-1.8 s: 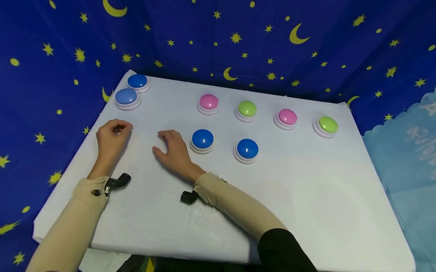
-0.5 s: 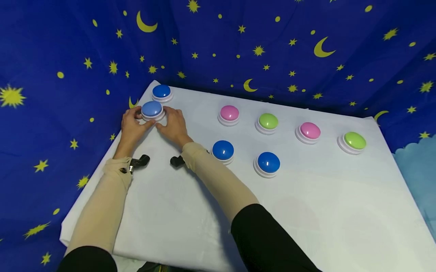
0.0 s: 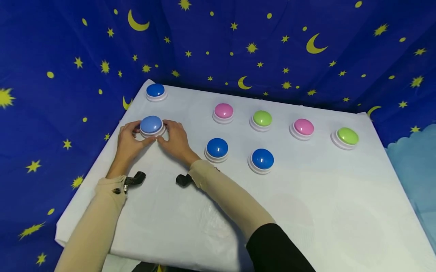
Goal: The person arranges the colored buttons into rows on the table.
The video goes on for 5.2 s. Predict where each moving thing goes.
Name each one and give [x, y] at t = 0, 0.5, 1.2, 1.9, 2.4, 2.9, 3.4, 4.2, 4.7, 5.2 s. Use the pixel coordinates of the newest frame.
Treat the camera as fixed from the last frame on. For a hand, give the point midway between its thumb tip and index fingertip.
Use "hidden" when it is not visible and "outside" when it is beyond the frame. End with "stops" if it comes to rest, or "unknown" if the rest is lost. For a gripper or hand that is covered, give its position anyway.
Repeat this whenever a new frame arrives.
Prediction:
light blue button: [151, 126] [164, 154] [211, 186] [265, 194] [305, 184] [314, 167] stops
left hand: [146, 130] [161, 157] [208, 189] [262, 196] [295, 184] [304, 170] [303, 170] [283, 199] [230, 200] [187, 160]
right hand: [157, 129] [173, 158] [213, 188] [267, 197] [305, 187] [315, 171] [315, 169] [316, 188] [263, 196] [207, 172]

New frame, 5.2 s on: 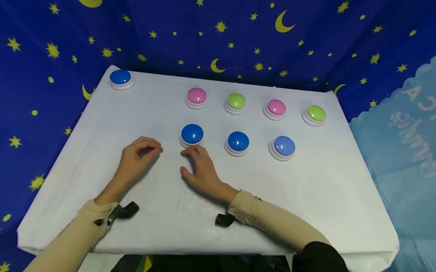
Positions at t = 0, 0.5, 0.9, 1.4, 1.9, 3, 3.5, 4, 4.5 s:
dark blue button: [121, 79] [121, 79] [121, 79] [119, 80] [122, 90] [151, 153] [184, 168] [232, 174] [279, 176]
left hand: [158, 149] [120, 112] [111, 99] [110, 83] [120, 93] [151, 152] [188, 170] [233, 175] [267, 184]
right hand: [180, 161] [134, 132] [134, 105] [129, 85] [128, 91] [153, 154] [184, 170] [230, 173] [272, 176]

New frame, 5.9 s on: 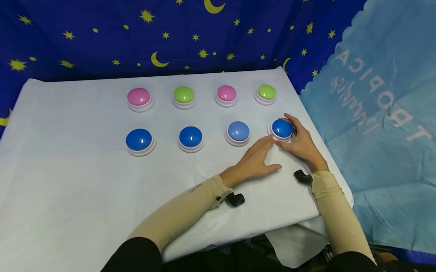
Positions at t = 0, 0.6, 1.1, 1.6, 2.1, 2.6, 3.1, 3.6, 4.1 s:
left hand: [277, 153] [277, 152] [275, 155] [262, 171] [206, 198] [133, 187] [101, 130] [115, 102] [118, 106]
right hand: [279, 129] [282, 127] [282, 128] [276, 125] [227, 130] [177, 135] [150, 112] [144, 104] [143, 107]

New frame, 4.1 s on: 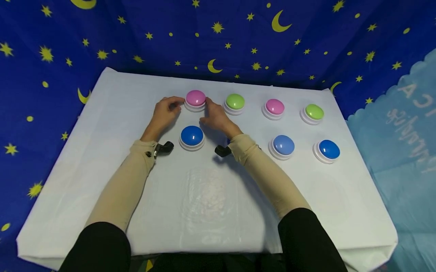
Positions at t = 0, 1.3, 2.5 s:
left hand: [179, 103] [180, 111] [184, 126]
right hand: [201, 108] [244, 129] [233, 137]

